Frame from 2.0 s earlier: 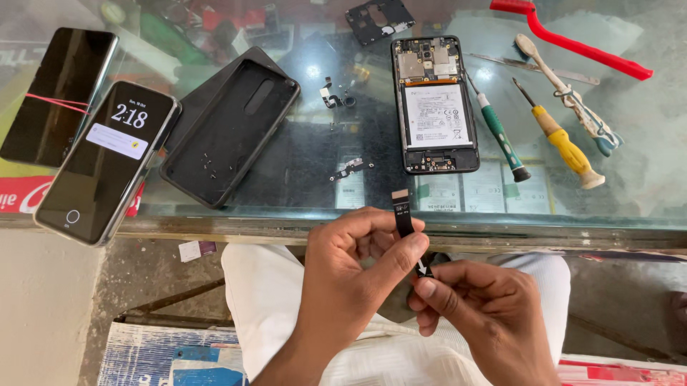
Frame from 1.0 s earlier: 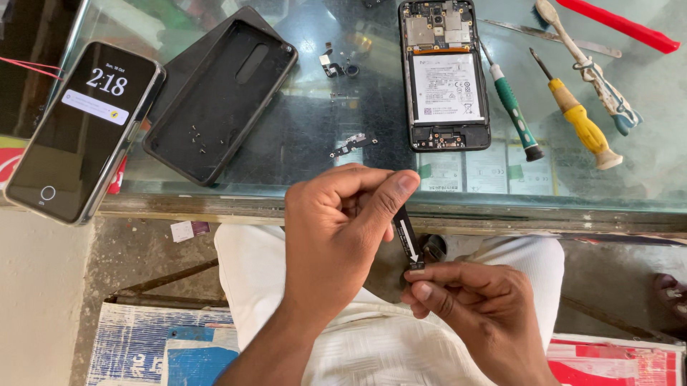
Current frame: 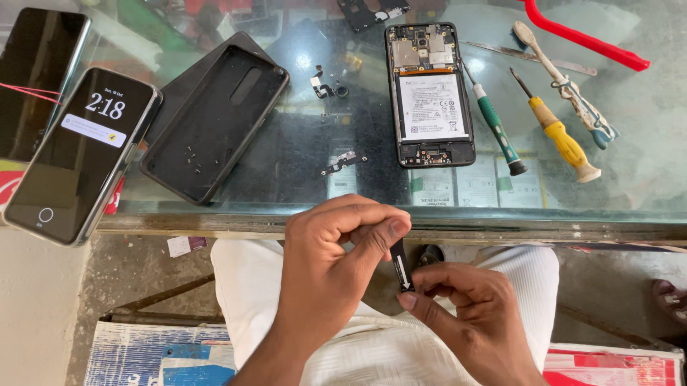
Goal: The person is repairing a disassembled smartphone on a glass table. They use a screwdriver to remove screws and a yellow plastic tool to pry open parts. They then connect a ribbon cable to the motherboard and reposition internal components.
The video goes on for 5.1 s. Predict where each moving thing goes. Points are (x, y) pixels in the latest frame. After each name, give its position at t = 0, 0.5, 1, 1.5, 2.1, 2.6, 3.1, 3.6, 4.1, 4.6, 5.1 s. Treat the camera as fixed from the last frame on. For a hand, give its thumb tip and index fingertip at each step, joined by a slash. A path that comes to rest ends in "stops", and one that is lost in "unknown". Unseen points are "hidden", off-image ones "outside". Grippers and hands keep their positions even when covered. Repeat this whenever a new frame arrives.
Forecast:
black ribbon flex cable: (398, 255) (417, 279) (549, 86) (443, 83) (451, 82) (454, 84) (444, 88) (435, 88) (434, 88) (435, 86) (429, 88)
left hand: (405, 223)/(407, 223) (428, 253)/(416, 237) (409, 165)/(418, 142) (414, 163)/(418, 127) (419, 161)/(423, 123) (419, 159)/(424, 125) (420, 161)/(427, 129) (421, 159)/(425, 128) stops
right hand: (408, 301)/(413, 288) (405, 301)/(412, 287) (513, 120)/(588, 28) (440, 89)/(450, 70) (448, 85)/(457, 61) (450, 88)/(460, 65) (441, 95)/(443, 62) (433, 97)/(431, 61) (434, 98)/(429, 63) (435, 100)/(444, 42) (432, 104)/(434, 38)

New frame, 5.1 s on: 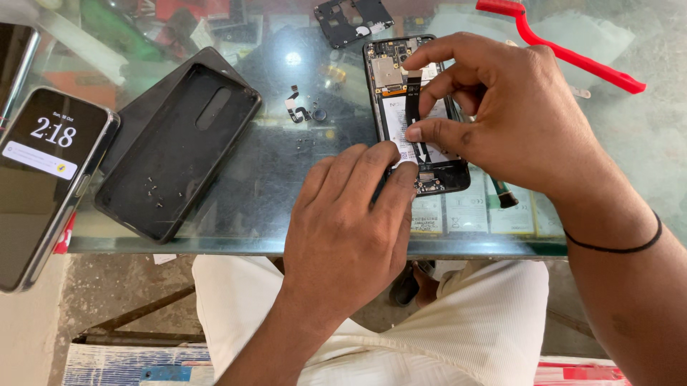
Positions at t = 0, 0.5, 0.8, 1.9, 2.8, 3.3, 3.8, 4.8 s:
black ribbon flex cable: (412, 120) (414, 117) (417, 116) (424, 114) (411, 124) stops
left hand: (403, 198)/(406, 166) (402, 202)/(416, 176) (401, 204)/(418, 177) (407, 194)/(410, 172) stops
right hand: (416, 138)/(417, 66) (417, 130)/(420, 68) (420, 127)/(421, 67) (434, 109)/(434, 59) (453, 110)/(441, 111) (423, 115)/(436, 97) (423, 116)/(434, 94) (418, 117)/(416, 102)

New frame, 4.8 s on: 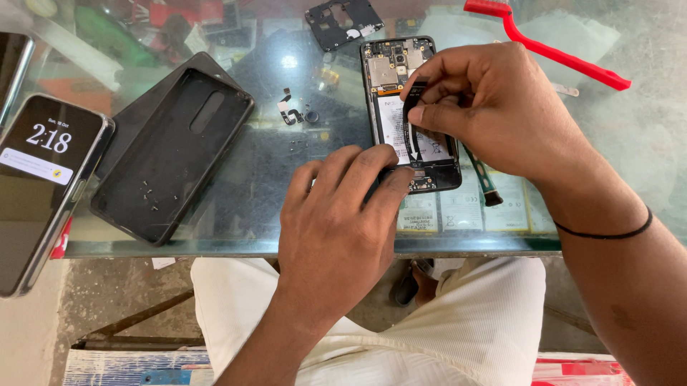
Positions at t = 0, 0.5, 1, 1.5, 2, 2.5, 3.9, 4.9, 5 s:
black ribbon flex cable: (407, 121) (411, 125) (409, 129) (410, 117) (411, 135) (410, 132) (410, 131) (416, 126) (418, 124)
left hand: (394, 197)/(403, 173) (395, 203)/(408, 179) (410, 199)/(411, 196) (407, 190)/(402, 197) (412, 213)/(418, 199) (404, 214)/(416, 195) (406, 204)/(416, 188) (404, 202)/(406, 185) (407, 203)/(406, 187)
right hand: (412, 117)/(409, 102) (412, 139)/(416, 119) (412, 144)/(420, 127) (420, 143)/(426, 130) (414, 145)/(422, 126) (414, 142)/(421, 121) (412, 144)/(415, 122) (412, 140)/(415, 112) (415, 137)/(419, 105)

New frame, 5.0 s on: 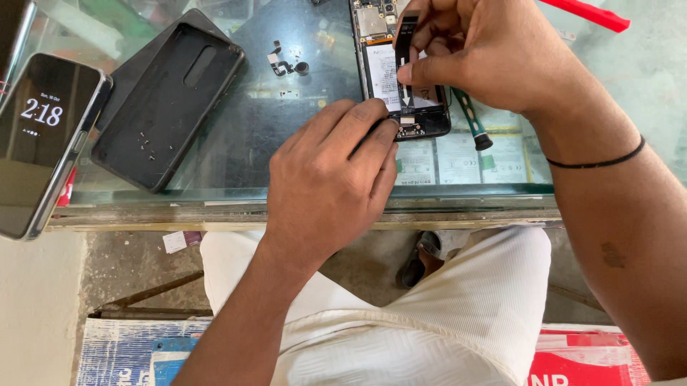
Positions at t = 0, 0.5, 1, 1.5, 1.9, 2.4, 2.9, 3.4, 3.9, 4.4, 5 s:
black ribbon flex cable: (403, 62) (416, 21) (449, 3) (412, 27) (400, 58) (405, 60) (408, 60) (409, 60) (415, 59) (412, 63) (405, 66)
left hand: (391, 144)/(389, 126) (390, 144)/(394, 121) (403, 40)/(404, 10) (377, 94)/(376, 78) (383, 129)/(382, 114) (384, 134)/(393, 120) (386, 138)/(397, 120) (386, 136)/(397, 116) (388, 138)/(398, 121) (388, 135)/(396, 116) (389, 140)/(398, 125)
right hand: (400, 77)/(403, 41) (433, 1)/outside (419, 24)/outside (411, 6)/outside (405, 49)/outside (410, 50)/outside (414, 51)/(418, 7) (409, 49)/(418, 8) (415, 48)/(423, 5) (413, 43)/(421, 5) (410, 54)/(413, 11)

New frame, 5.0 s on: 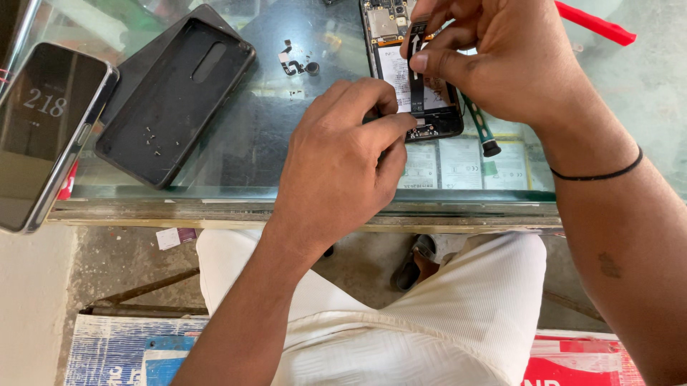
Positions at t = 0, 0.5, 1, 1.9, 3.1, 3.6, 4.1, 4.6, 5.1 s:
right hand: (420, 60)/(425, 18) (417, 59)/(414, 38) (420, 55)/(432, 7) (412, 59)/(419, 21) (413, 87)/(414, 29) (418, 86)/(417, 26) (415, 86)/(417, 26) (411, 85)/(417, 24) (410, 90)/(415, 28)

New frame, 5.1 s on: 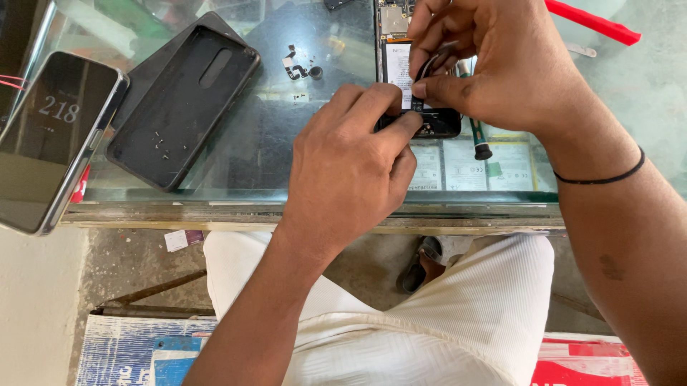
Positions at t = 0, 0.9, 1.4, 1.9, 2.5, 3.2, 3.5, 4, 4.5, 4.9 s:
right hand: (412, 91)/(417, 30) (419, 99)/(423, 39) (412, 93)/(416, 39) (413, 95)/(415, 46) (405, 110)/(410, 54) (412, 90)/(414, 34) (417, 89)/(420, 34) (421, 88)/(421, 41) (420, 85)/(419, 36) (416, 90)/(419, 41)

